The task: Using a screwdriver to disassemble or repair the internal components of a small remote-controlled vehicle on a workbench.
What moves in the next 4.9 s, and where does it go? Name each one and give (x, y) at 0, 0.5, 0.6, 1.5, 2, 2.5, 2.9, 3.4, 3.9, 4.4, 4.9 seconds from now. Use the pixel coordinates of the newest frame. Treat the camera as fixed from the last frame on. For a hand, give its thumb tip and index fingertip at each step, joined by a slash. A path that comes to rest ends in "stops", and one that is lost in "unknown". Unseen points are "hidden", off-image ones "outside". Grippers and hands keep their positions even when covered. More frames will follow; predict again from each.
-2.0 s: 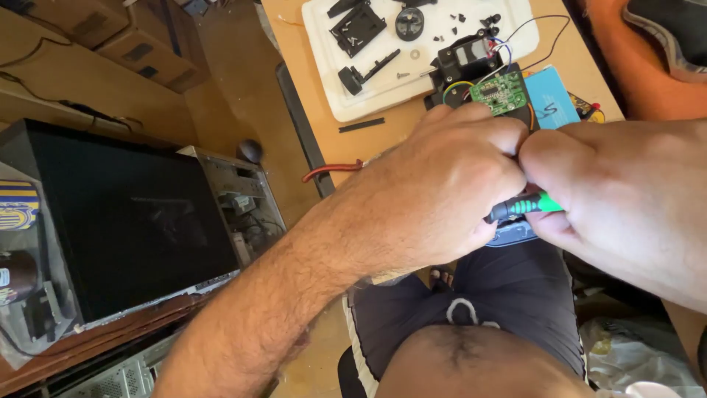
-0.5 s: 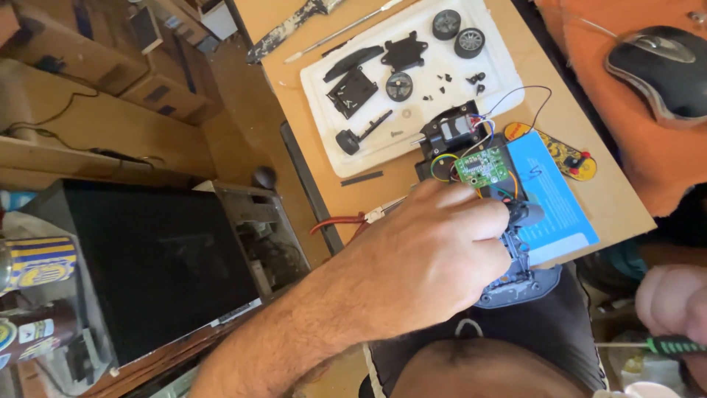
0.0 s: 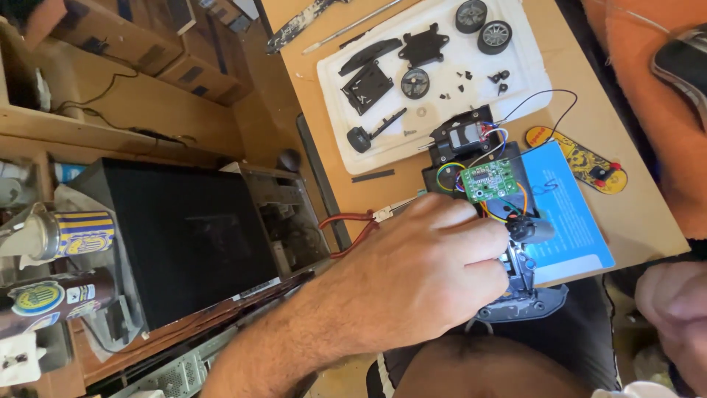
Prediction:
black RC car chassis with green circuit board: (499, 210) (499, 240) (501, 234) (507, 254) (501, 239) (502, 227) (505, 225) (487, 224) (481, 210) (483, 200) (481, 208)
green and black screwdriver: hidden (623, 328) (612, 323) hidden hidden hidden (625, 205) (690, 191) (581, 60) (524, 69) (593, 55)
left hand: (492, 268)/(457, 291) (497, 301)/(465, 325) (500, 301)/(469, 323) (507, 311)/(472, 337) (489, 295)/(463, 318) (492, 290)/(468, 306) (501, 289)/(471, 303) (490, 349)/(457, 316) (464, 303)/(445, 294) (466, 260)/(439, 277) (472, 283)/(441, 287)
right hand: (699, 326)/(664, 301) (588, 343)/(541, 298) (586, 343)/(539, 299) (533, 175)/(524, 164) (651, 201)/(649, 184) (685, 257)/outside (595, 208)/(645, 146) (654, 185)/(684, 130) (552, 75)/(548, 49) (510, 85)/(499, 60) (574, 65)/(563, 35)

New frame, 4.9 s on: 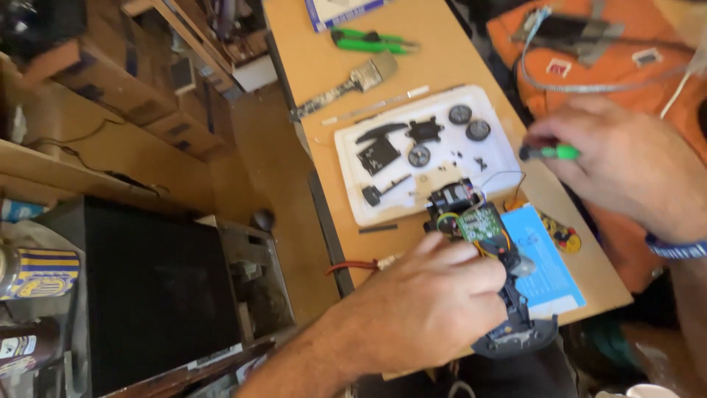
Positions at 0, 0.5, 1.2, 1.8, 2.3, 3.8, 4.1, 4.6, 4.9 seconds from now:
green and black screwdriver: (552, 151) (510, 150) (454, 145) (421, 189) (432, 180) hidden (623, 366) (563, 371) (561, 371)
left hand: (488, 317)/(461, 321) (488, 340)/(477, 338) (504, 299)/(500, 305) (474, 307)/(506, 288) (496, 325)/(533, 295) (474, 291)/(439, 307) (479, 287)/(465, 306) (485, 321)/(463, 325) (484, 329)/(458, 331)
right hand: (540, 156)/(531, 136) (498, 161)/(490, 147) (453, 160)/(430, 157) (413, 202)/(403, 202) (434, 188)/(414, 190) (658, 301)/(638, 290) (562, 356)/(558, 347) (507, 351)/(547, 363) (507, 346)/(546, 362)

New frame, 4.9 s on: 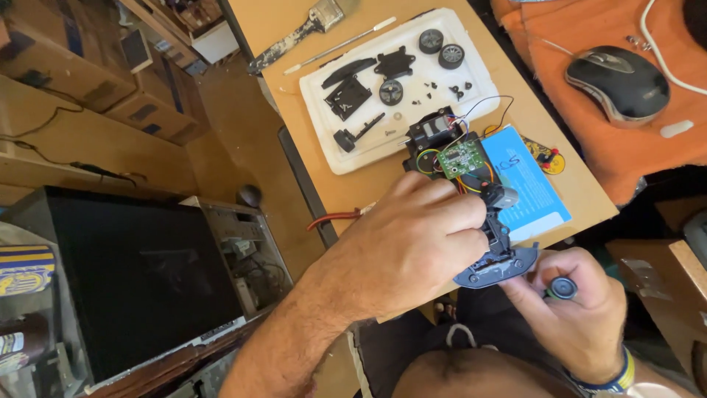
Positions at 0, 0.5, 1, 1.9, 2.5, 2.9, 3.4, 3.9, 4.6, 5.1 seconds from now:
black RC car chassis with green circuit board: (473, 188) (476, 187) (480, 192) (489, 205) (489, 205) (486, 203) (489, 204) (489, 203) (490, 200) (490, 197)
green and black screwdriver: (559, 290) (555, 289) (561, 300) (573, 295) (558, 293) (547, 297) (542, 302) (538, 306) (551, 307) (553, 309)
left hand: (478, 252)/(450, 257) (473, 245)/(447, 255) (470, 243)/(447, 262) (491, 245)/(473, 273) (498, 250)/(476, 271) (489, 243)/(474, 272) (491, 241)/(475, 271) (490, 243)/(465, 277) (485, 242)/(463, 276) (489, 255)/(459, 281)
right hand: (503, 274)/(543, 284) (498, 274)/(532, 282) (507, 271)/(544, 286) (507, 266)/(547, 281) (504, 270)/(564, 260) (503, 286)/(544, 255) (504, 283)/(541, 263) (511, 281)/(523, 275) (524, 289)/(528, 272) (503, 283)/(526, 288)

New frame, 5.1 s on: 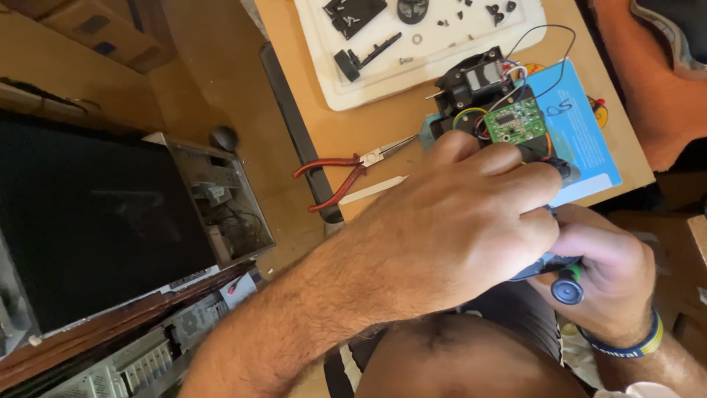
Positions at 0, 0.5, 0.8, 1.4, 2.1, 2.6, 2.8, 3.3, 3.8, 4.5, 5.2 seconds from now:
green and black screwdriver: (569, 284) (573, 290) (599, 283) (584, 284) (587, 281) (588, 278) (591, 278) (584, 281) (588, 276) (579, 281) (588, 275)
left hand: (529, 224)/(491, 253) (541, 238)/(500, 257) (542, 233)/(496, 249) (540, 220)/(504, 254) (545, 238)/(492, 257) (509, 222)/(495, 258) (512, 230)/(495, 258) (532, 237)/(504, 259) (533, 240)/(504, 262) (533, 245)/(513, 255) (536, 235)/(505, 259)
right hand: (514, 252)/(540, 260) (535, 254)/(540, 263) (523, 257)/(581, 239) (533, 247)/(544, 266) (529, 259)/(544, 251) (531, 251)/(544, 251) (529, 248)/(542, 247) (521, 259)/(562, 240) (521, 257)/(568, 243) (536, 260)/(540, 247) (525, 255)/(541, 253)

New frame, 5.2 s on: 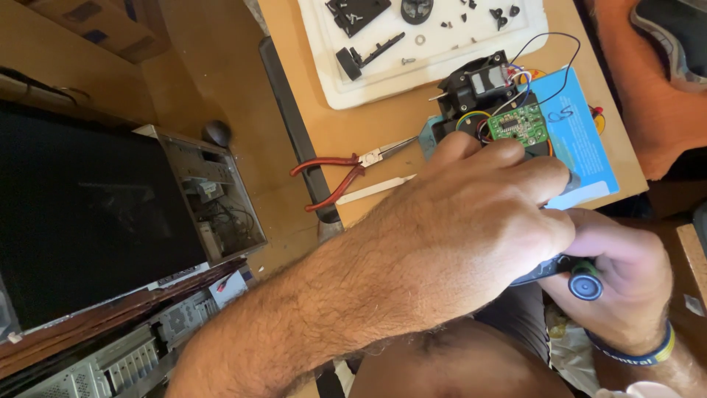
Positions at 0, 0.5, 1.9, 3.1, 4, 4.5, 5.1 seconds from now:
black RC car chassis with green circuit board: (527, 155) (521, 161) (520, 162) (523, 170) (519, 160) (522, 162) (518, 159)
green and black screwdriver: (584, 280) (574, 280) (570, 275) (645, 281) (538, 258) (526, 266) (510, 247)
left hand: (538, 239)/(507, 263) (546, 238)/(506, 246) (533, 237)/(508, 245) (513, 230)/(500, 233) (499, 238)/(498, 244) (505, 226)/(493, 255) (524, 227)/(500, 241)
right hand: (523, 259)/(539, 257) (520, 268)/(563, 232) (521, 263)/(564, 222) (602, 257)/(564, 214) (587, 192)/(587, 211) (581, 198)/(585, 223) (553, 232)/(566, 210)

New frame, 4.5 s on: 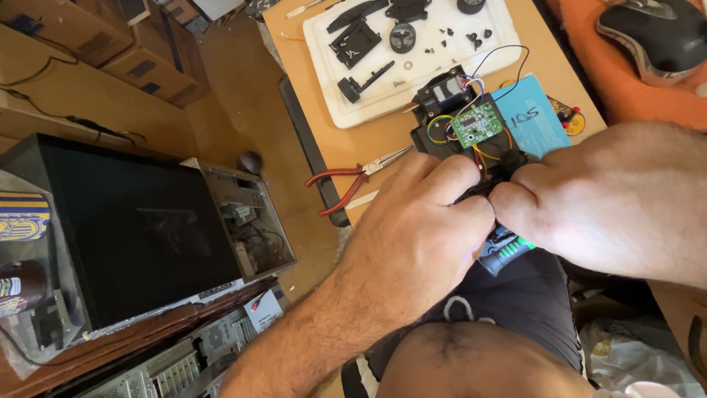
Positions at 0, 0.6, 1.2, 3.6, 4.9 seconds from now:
green and black screwdriver: (509, 252) (494, 236) (530, 221) hidden (610, 278)
left hand: (468, 209)/(455, 231) (483, 208)/(465, 221) (474, 209)/(451, 232) (434, 236)/(417, 214) (517, 263)/(482, 208)
right hand: (551, 187)/(556, 209) (532, 221)/(539, 199) (528, 229)/(543, 199) (586, 293)/(593, 244) (535, 275)/(556, 231)

